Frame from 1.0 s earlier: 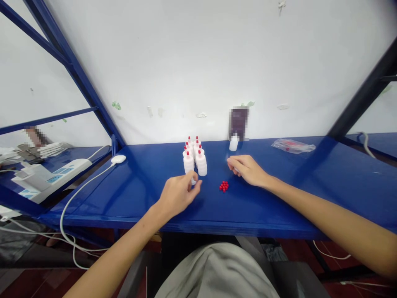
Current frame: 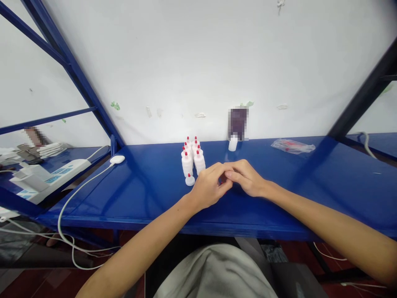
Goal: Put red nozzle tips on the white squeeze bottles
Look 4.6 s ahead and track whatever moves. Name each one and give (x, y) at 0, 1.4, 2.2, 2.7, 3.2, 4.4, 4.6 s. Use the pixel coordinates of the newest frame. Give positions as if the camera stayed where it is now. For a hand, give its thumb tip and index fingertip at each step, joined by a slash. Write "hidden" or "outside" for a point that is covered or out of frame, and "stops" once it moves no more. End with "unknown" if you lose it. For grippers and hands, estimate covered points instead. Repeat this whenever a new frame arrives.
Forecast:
left hand: (229, 178)/(233, 176) (191, 171)/(187, 173) (222, 180)/(223, 178) (231, 178)/(233, 176) (229, 180)/(231, 177) (222, 192)/(226, 190) (221, 191)/(223, 191)
right hand: (224, 173)/(226, 182) (230, 165)/(228, 168) (231, 162)/(224, 168) (231, 174)/(221, 170) (226, 173)/(221, 172) (230, 162)/(227, 167) (230, 161)/(226, 165)

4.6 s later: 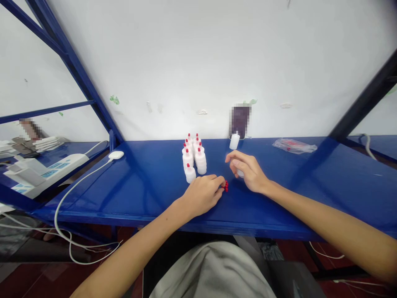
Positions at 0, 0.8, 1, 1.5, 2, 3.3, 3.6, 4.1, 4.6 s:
stack of white nozzle caps: (234, 142) (234, 142) (234, 142) (234, 142) (234, 142) (233, 142) (233, 143) (238, 154) (236, 164)
white nozzle cap with red tip: hidden hidden hidden hidden (189, 158) (187, 166) stops
left hand: (221, 189)/(223, 189) (234, 178)/(235, 178) (234, 179)/(235, 178) (235, 183)/(237, 180) (190, 156)/(186, 160) (217, 190)/(218, 183) (221, 181)/(224, 177) (223, 183)/(226, 182) (221, 180)/(222, 178)
right hand: (232, 160)/(227, 164) (235, 176)/(222, 160) (236, 177)/(223, 160) (232, 177)/(226, 164) (242, 118)/(246, 110) (237, 131)/(235, 126) (235, 134)/(232, 134) (236, 145)/(233, 144) (230, 155)/(226, 151)

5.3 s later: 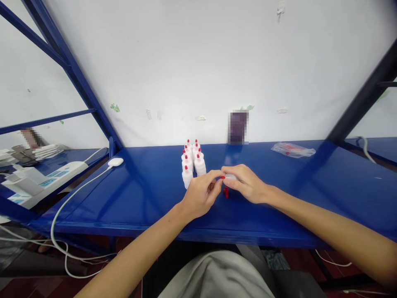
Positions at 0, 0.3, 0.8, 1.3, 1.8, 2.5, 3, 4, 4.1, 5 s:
stack of white nozzle caps: (231, 179) (232, 180) (236, 173) (234, 173) (232, 174) (231, 178) (232, 175) (235, 169) (235, 170) (234, 175)
white nozzle cap with red tip: (227, 178) (225, 180) (187, 164) (188, 168) stops
white nozzle cap with red tip: hidden hidden hidden hidden hidden (227, 174) (212, 169) (185, 160) (191, 163) (202, 179)
left hand: (221, 182)/(225, 177) (222, 185)/(226, 183) (184, 161)/(183, 163) (185, 164)/(184, 162) (222, 193)/(223, 189) (224, 178)/(228, 174) (226, 185)/(230, 183) (182, 159)/(181, 160) (187, 162)/(186, 163) (224, 189)/(228, 185)
right hand: (221, 181)/(228, 185) (220, 180)/(227, 188) (218, 179)/(227, 177) (229, 160)/(225, 168) (227, 163)/(227, 175) (225, 169)/(228, 187) (222, 178)/(226, 192) (232, 159)/(230, 168) (232, 158)/(230, 168) (228, 166)/(228, 174)

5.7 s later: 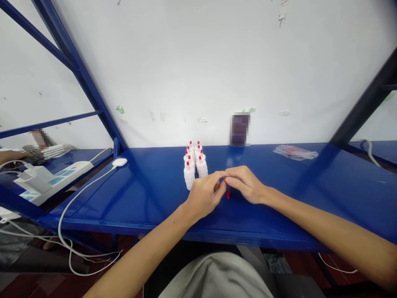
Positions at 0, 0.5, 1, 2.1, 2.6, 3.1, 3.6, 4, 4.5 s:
white nozzle cap with red tip: hidden hidden (229, 182) hidden hidden hidden hidden hidden (207, 174)
left hand: (225, 182)/(229, 176) (227, 186)/(231, 182) (224, 186)/(226, 183) (219, 189)/(224, 179) (225, 181)/(229, 176) (229, 186)/(228, 182) (227, 188)/(229, 183) (231, 190)/(235, 183) (207, 174)/(207, 174)
right hand: (224, 179)/(227, 189) (225, 180)/(230, 192) (223, 180)/(229, 188) (222, 184)/(223, 185) (224, 174)/(225, 184) (223, 179)/(225, 185) (224, 181)/(222, 182) (228, 184)/(222, 179) (231, 183)/(226, 184)

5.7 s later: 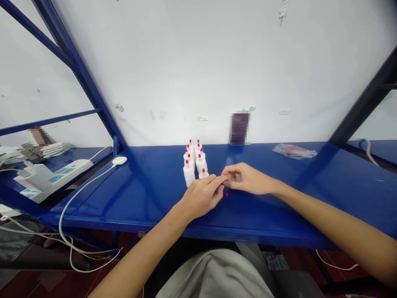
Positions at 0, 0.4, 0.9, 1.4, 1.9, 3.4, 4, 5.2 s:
stack of white nozzle caps: (238, 177) (240, 185) hidden hidden hidden hidden hidden hidden
white nozzle cap with red tip: hidden (234, 183) hidden hidden hidden (201, 167) (202, 168) hidden
left hand: (221, 188)/(228, 178) (232, 185)/(230, 181) (233, 181)/(229, 181) (238, 182)/(236, 181) (237, 183)/(240, 181) (205, 163)/(203, 158) (208, 162)/(204, 159) (227, 174)/(227, 171)
right hand: (224, 184)/(226, 185) (228, 177)/(220, 176) (234, 178)/(223, 169) (236, 179)/(223, 170) (238, 177)/(218, 165) (229, 196)/(226, 195) (227, 189)/(228, 190) (230, 162)/(230, 164)

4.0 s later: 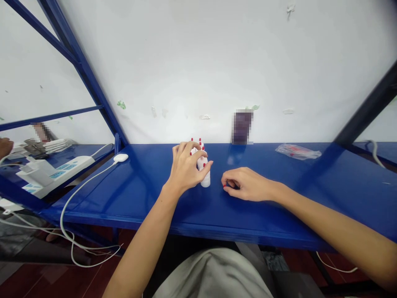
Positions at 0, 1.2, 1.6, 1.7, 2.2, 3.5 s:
white nozzle cap with red tip: hidden (234, 171) (236, 172) (236, 172) (221, 167) (203, 164)
left hand: (210, 161)/(206, 158) (228, 173)/(228, 171) (229, 175)/(231, 172) (230, 176)/(231, 173) (219, 170)/(219, 170) (210, 164)/(207, 157)
right hand: (228, 188)/(229, 190) (232, 161)/(232, 163) (228, 176)/(233, 172) (228, 177)/(236, 173) (231, 173)/(226, 166) (225, 175)/(228, 182)

